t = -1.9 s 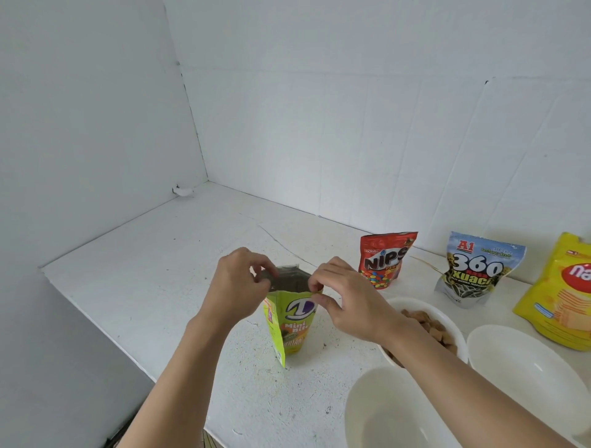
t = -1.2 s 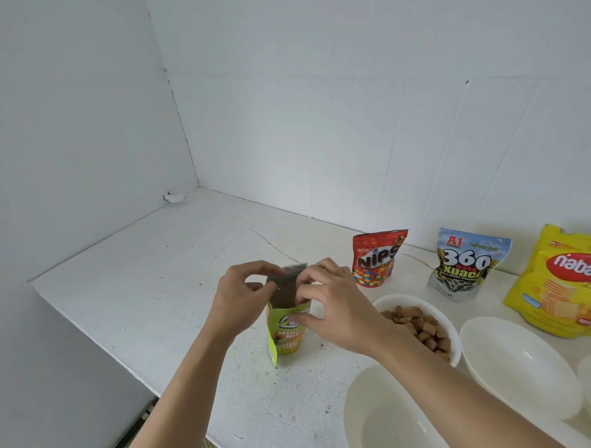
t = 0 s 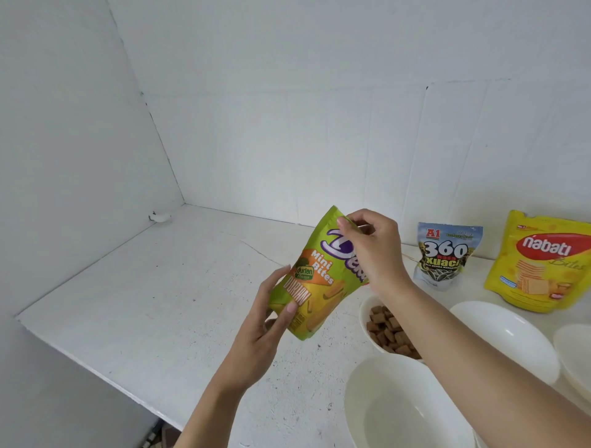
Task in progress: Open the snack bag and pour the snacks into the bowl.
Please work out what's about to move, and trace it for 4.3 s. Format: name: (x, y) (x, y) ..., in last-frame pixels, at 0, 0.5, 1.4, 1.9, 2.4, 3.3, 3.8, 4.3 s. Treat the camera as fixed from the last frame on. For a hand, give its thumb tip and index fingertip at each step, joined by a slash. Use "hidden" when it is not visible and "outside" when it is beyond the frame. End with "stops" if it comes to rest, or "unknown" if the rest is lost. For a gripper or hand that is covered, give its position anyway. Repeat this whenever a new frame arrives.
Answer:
green Deka snack bag: (320, 273) (363, 280) (439, 302) (460, 281) (468, 296) (476, 279) (475, 287) (482, 283)
left hand: (291, 304)/(295, 272) (342, 300)/(339, 272) (402, 290)/(400, 283) (431, 263)/(426, 252) (450, 274)/(458, 262) (464, 252)/(468, 238) (465, 256)/(472, 245) (478, 250)/(495, 239)
right hand: (340, 218)/(341, 229) (390, 228)/(387, 238) (470, 270)/(475, 258) (497, 267)/(503, 249) (498, 291)/(506, 275) (505, 277)/(513, 262) (498, 285)/(510, 272) (504, 287)/(512, 276)

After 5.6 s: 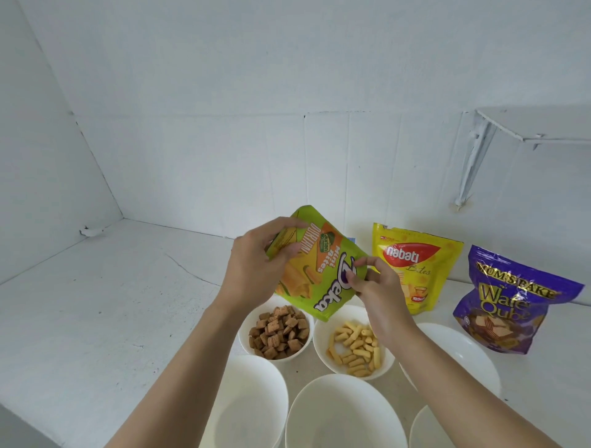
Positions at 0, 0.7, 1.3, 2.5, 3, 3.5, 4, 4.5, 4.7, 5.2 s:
green Deka snack bag: (316, 263) (319, 288) (316, 288) (290, 273) (257, 295) (110, 378) outside outside outside outside
left hand: (296, 241)/(305, 226) (306, 259)/(321, 251) (299, 292)/(312, 252) (282, 294)/(255, 268) (241, 316)/(226, 291) (103, 369)/(104, 345) outside outside outside outside
right hand: (346, 275)/(353, 269) (321, 286)/(322, 279) (338, 304)/(338, 301) (317, 302)/(321, 278) (291, 273)/(297, 255) (166, 318)/(156, 307) outside outside outside outside

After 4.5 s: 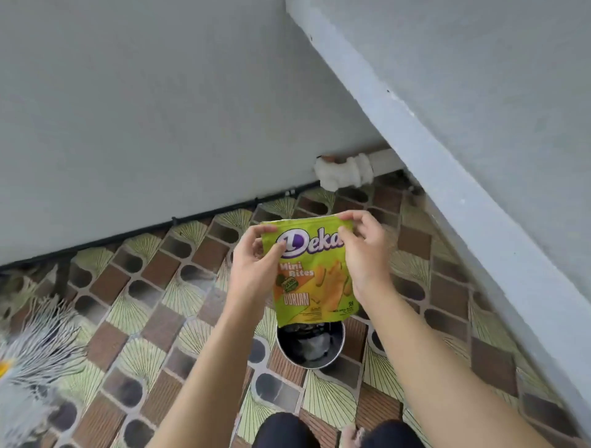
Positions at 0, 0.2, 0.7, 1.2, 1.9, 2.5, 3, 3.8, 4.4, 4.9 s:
green Deka snack bag: (310, 270) (309, 289) (311, 317) (311, 317) hidden hidden hidden hidden hidden hidden
left hand: (282, 241)/(281, 232) (290, 266)/(289, 265) (288, 288)/(291, 290) (289, 165)/(295, 163) unknown
right hand: (343, 231)/(337, 220) (335, 263)/(332, 255) (327, 287)/(324, 282) (325, 163)/(322, 149) unknown

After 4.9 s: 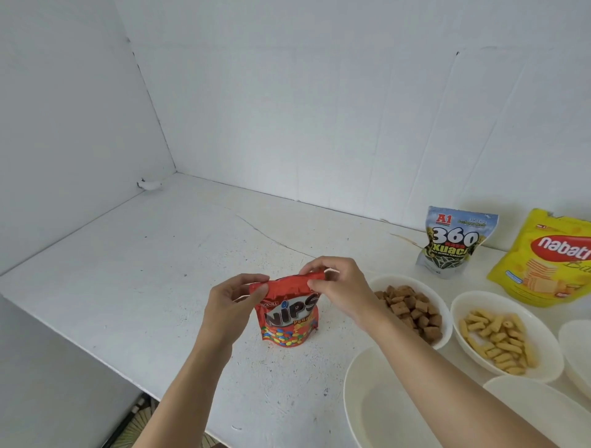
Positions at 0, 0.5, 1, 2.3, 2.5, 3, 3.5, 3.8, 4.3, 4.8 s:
red Nips candy bag: (287, 310) (285, 315) (283, 317) stops
left hand: (263, 283)/(268, 279) (265, 287)/(268, 280) (264, 290)/(260, 283) (268, 303)/(268, 297) (268, 299)/(269, 292) (268, 302)/(271, 295) (269, 287)/(275, 291) (272, 285)/(274, 292) (292, 285)/(293, 281) (275, 276)/(287, 282)
right hand: (310, 284)/(302, 277) (281, 278)/(276, 282) (275, 282)/(273, 285) (272, 295)/(274, 295) (273, 292)/(274, 293) (272, 299)/(276, 299) (275, 303)/(278, 296) (277, 304)/(288, 298) (284, 301)/(293, 288) (298, 302)/(303, 297)

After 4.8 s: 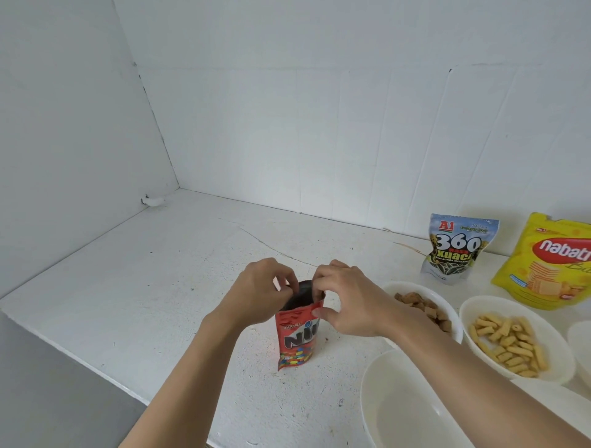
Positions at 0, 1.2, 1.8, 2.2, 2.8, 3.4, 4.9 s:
red Nips candy bag: (298, 329) (303, 330) (309, 328) (310, 315) (333, 262) (341, 283) outside
left hand: (287, 286)/(299, 291) (293, 287)/(310, 292) (292, 281)/(307, 288) (294, 265)/(304, 255) (312, 297)/(301, 254) (316, 296)/(320, 284) outside
right hand: (311, 311)/(315, 305) (305, 315)/(303, 310) (304, 319)/(319, 318) (306, 281)/(308, 284) (351, 215)/(354, 225) (350, 246)/(352, 242) outside

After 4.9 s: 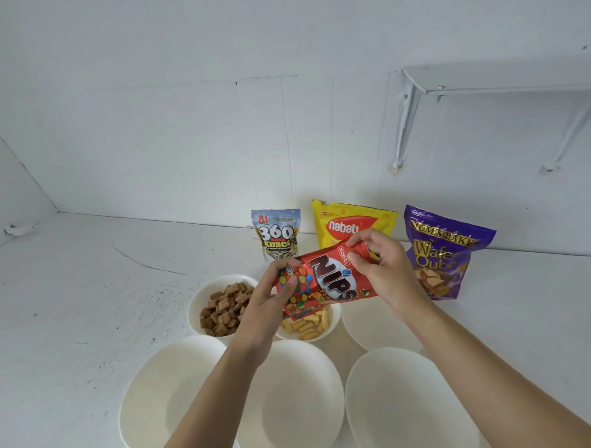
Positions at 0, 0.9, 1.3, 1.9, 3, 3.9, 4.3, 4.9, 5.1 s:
red Nips candy bag: (325, 278) (343, 292) (344, 279) (343, 258) (344, 253) (348, 247) (354, 255) (367, 237) (371, 265)
left hand: (296, 276)/(302, 267) (318, 281)/(326, 268) (314, 265)/(326, 257) (311, 236)/(328, 228) (312, 230)/(324, 219) (326, 221)/(333, 214) (338, 226)/(347, 217) (372, 211)/(377, 190) (375, 235)/(383, 213)
right hand: (348, 251)/(349, 244) (367, 280)/(377, 275) (370, 266)/(378, 262) (372, 244)/(381, 239) (374, 245)/(381, 239) (381, 240)/(389, 234) (384, 250)/(392, 244) (390, 244)/(397, 242) (389, 270)/(394, 267)

